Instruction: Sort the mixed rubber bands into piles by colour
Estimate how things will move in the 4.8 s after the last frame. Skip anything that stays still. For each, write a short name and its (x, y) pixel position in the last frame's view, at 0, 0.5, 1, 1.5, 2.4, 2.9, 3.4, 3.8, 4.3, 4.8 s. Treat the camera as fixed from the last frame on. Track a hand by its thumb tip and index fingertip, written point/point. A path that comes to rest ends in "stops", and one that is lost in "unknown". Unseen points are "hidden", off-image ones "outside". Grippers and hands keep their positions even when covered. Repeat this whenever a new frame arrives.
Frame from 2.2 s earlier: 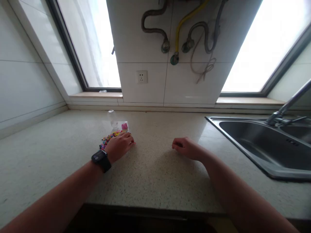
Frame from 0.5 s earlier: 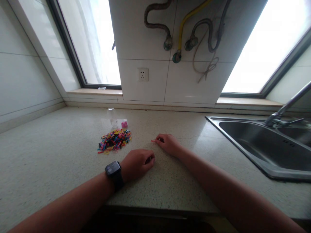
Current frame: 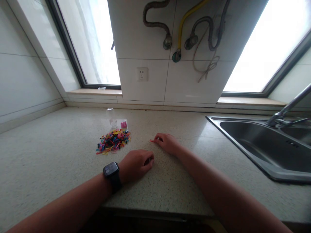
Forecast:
pale pink rubber band: hidden hidden hidden hidden hidden hidden (129, 134) (136, 134) (166, 143) (169, 142)
left hand: (153, 162)/(151, 163) (152, 162)/(151, 163) (152, 163)/(152, 164) (146, 161)/(148, 161) (129, 138)/(130, 135) (127, 137)/(129, 135) (128, 134)/(128, 134) (136, 135)/(137, 135) (166, 142)/(166, 142) (162, 140)/(165, 140)
right hand: (154, 141)/(155, 141) (154, 142)/(154, 141) (161, 137)/(160, 136) (172, 138)/(171, 140) (171, 139)/(171, 140) (171, 139)/(171, 141) (171, 139)/(171, 141) (175, 135)/(174, 137) stops

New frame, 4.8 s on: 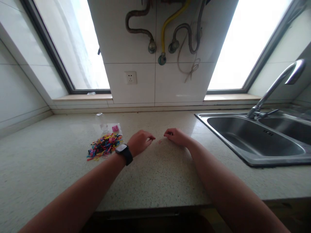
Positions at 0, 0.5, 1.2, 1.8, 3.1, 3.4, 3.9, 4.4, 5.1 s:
left hand: (152, 140)/(155, 140) (142, 159)/(147, 159) (142, 158)/(145, 157) (120, 139)/(118, 139) (129, 160)/(131, 161) (128, 157)/(129, 159) (127, 160)/(129, 159) (127, 155)/(128, 156) (114, 134)/(115, 134)

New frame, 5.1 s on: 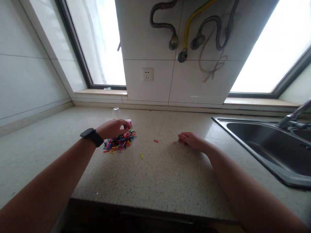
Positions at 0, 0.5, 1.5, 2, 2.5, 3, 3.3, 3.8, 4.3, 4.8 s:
blue rubber band: hidden hidden (134, 134) (153, 138) (160, 156) (162, 154) stops
left hand: (129, 130)/(129, 130) (125, 126)/(124, 127) (114, 124)/(116, 125) (115, 125)/(116, 126) stops
right hand: (178, 135)/(180, 143) (177, 137)/(179, 140) (136, 136)/(137, 136) (156, 138)/(156, 139) (163, 155)/(162, 155) (166, 154)/(165, 154) (173, 141)/(173, 143) (186, 132)/(185, 135) stops

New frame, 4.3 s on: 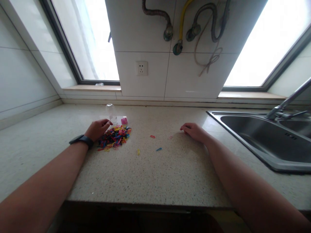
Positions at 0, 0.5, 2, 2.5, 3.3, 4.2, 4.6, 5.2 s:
left hand: (110, 123)/(112, 125) (111, 123)/(112, 126) (125, 136)/(125, 137) (127, 133)/(125, 133) (125, 128)/(124, 126) (124, 126)/(122, 125) (137, 128)/(135, 128) (148, 131)/(147, 131)

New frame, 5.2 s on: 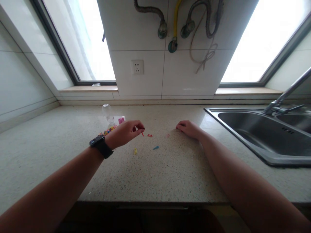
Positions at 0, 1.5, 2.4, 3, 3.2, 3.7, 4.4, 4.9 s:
red rubber band: (142, 134) (150, 135) stops
black rubber band: hidden (133, 126) (180, 148) (177, 149) (178, 150) stops
red rubber band: hidden hidden hidden hidden hidden hidden (126, 124) (151, 136)
left hand: (144, 130)/(143, 130) (135, 125)/(133, 126) (174, 160)/(179, 148) (122, 120)/(123, 121) (115, 119)/(117, 120) (123, 127)/(123, 128) (126, 125)/(126, 125) (149, 139)/(152, 136)
right hand: (178, 127)/(177, 129) (178, 127)/(177, 129) (177, 127)/(176, 128) (180, 151)/(178, 147) (180, 151)/(179, 150) (176, 142)/(179, 143) (175, 134)/(176, 137) (174, 134)/(175, 135)

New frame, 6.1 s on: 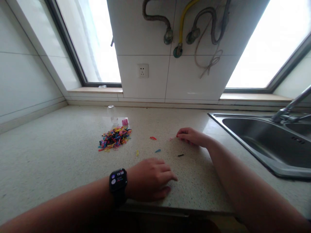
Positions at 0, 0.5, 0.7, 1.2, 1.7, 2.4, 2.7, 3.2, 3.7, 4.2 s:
pale pink rubber band: hidden hidden hidden (116, 148) (122, 147) (171, 138) stops
left hand: (170, 190)/(175, 182) (173, 197)/(177, 190) (171, 196)/(177, 188) (174, 193)/(182, 179) (171, 197)/(175, 186) stops
right hand: (177, 137)/(177, 139) (171, 130)/(170, 131) (150, 137)/(149, 137) (116, 150)/(119, 148) (123, 148)/(123, 148) (173, 138)/(174, 139) (171, 139)/(172, 139) (175, 136)/(174, 137) stops

